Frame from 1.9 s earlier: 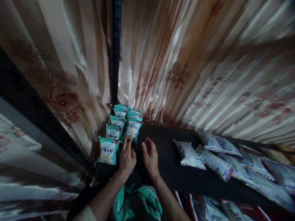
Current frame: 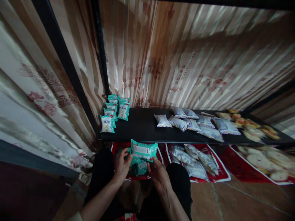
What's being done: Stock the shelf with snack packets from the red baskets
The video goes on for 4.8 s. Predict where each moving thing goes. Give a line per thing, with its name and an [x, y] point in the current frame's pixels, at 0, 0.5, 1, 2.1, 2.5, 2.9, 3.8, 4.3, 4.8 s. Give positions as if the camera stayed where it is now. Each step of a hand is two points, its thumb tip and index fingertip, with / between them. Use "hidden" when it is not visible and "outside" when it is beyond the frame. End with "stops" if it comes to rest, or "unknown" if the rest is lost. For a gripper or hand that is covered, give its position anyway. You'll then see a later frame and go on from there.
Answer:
teal snack packet: [144, 150] [142, 151] [135, 147] [128, 119] [125, 114] stops
left hand: [130, 155]/[128, 150] [136, 164]/[136, 148] [130, 153]/[130, 148] [125, 133]/[125, 126] [123, 130]/[123, 122] [123, 129]/[123, 120] [124, 129]/[123, 119] [125, 129]/[124, 120] [130, 147]/[134, 144]
right hand: [153, 157]/[153, 158] [153, 155]/[151, 157] [150, 153]/[148, 154] [129, 124]/[130, 120] [126, 118]/[128, 115] [126, 119]/[127, 116] [123, 114]/[125, 110] [123, 115]/[127, 111] [136, 139]/[135, 139]

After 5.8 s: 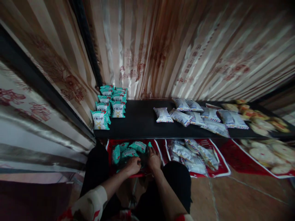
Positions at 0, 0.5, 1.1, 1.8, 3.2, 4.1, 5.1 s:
teal snack packet: hidden [147, 160] [139, 162] [130, 138] [120, 115] stops
left hand: [139, 164]/[141, 161] [134, 160]/[136, 160] [139, 162]/[137, 156] [124, 145]/[122, 137] [118, 128]/[122, 120] [119, 125]/[120, 115] [117, 123]/[119, 114]
right hand: [151, 156]/[149, 148] [153, 161]/[152, 153] [145, 170]/[145, 155] [131, 146]/[132, 139] [121, 120]/[123, 115] [122, 104]/[124, 102] [128, 104]/[127, 102]

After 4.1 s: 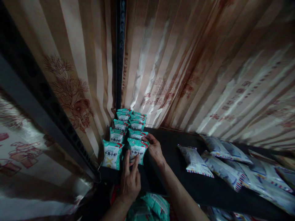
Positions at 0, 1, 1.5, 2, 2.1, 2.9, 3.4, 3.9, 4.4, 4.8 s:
left hand: [135, 170]/[139, 156] [132, 165]/[136, 152] [135, 164]/[136, 154] [135, 163]/[134, 154] [134, 163]/[134, 154] [135, 162]/[135, 154] [135, 163]/[136, 154] [136, 164]/[136, 155] [134, 169]/[138, 159] [141, 203]/[149, 198]
right hand: [142, 138]/[143, 135] [151, 142]/[147, 135] [146, 137]/[146, 133] [140, 142]/[142, 139] [139, 142]/[141, 137] [142, 141]/[140, 137] [147, 134]/[140, 136] [149, 138]/[143, 135] [147, 162]/[148, 153] [157, 206]/[154, 195]

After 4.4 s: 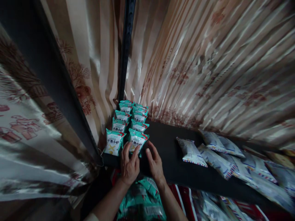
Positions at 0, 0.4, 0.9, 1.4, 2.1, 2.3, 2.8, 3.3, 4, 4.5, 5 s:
teal snack packet: hidden hidden hidden hidden [154, 211] [151, 220] outside [162, 211] [147, 182] [141, 172] [142, 169]
left hand: [135, 155]/[139, 146] [140, 183]/[147, 179] [140, 210]/[144, 193] [142, 193]/[144, 183] [148, 202]/[154, 200] [147, 206]/[152, 204] [148, 206]/[146, 191] [146, 200]/[145, 188] [137, 188]/[133, 173] [134, 179]/[131, 169] [134, 178]/[131, 168]
right hand: [148, 149]/[149, 142] [155, 186]/[152, 177] [157, 213]/[156, 200] [160, 198]/[157, 184] [153, 218]/[152, 196] [149, 220]/[148, 199] outside/[162, 205] [167, 220]/[160, 194] [148, 193]/[149, 175] [142, 181]/[145, 164] [143, 179]/[145, 164]

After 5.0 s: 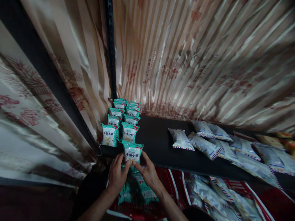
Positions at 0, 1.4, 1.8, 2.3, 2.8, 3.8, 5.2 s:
teal snack packet: [132, 153] [156, 117] [149, 113] [145, 111] stops
left hand: [127, 162]/[126, 155] [156, 130]/[153, 124] [152, 124]/[148, 119] [149, 122]/[145, 118] [149, 124]/[146, 120] [130, 188]/[132, 180] [142, 183]/[140, 174]
right hand: [134, 162]/[136, 151] [156, 121]/[156, 118] [149, 116]/[151, 112] [146, 115]/[146, 112] [147, 115]/[149, 111] [145, 181]/[144, 175] [164, 189]/[163, 198]

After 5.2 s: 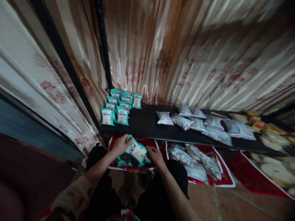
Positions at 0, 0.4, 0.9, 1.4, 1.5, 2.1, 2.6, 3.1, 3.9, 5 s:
teal snack packet: [136, 150] [139, 152] [146, 130] [145, 110] [143, 108] [138, 103] [138, 103] stops
left hand: [132, 142]/[131, 138] [141, 143]/[142, 139] [145, 128]/[147, 123] [141, 124]/[141, 117] [140, 122]/[141, 115] [137, 116]/[138, 109] [137, 116]/[137, 109] [136, 116]/[137, 110] [129, 144]/[134, 143] [122, 148]/[123, 141]
right hand: [147, 146]/[147, 153] [145, 153]/[142, 145] [146, 134]/[144, 131] [145, 113]/[145, 113] [144, 111]/[144, 111] [139, 105]/[138, 105] [139, 105]/[140, 103] [139, 106]/[141, 104] [137, 136]/[135, 138] [126, 142]/[125, 143]

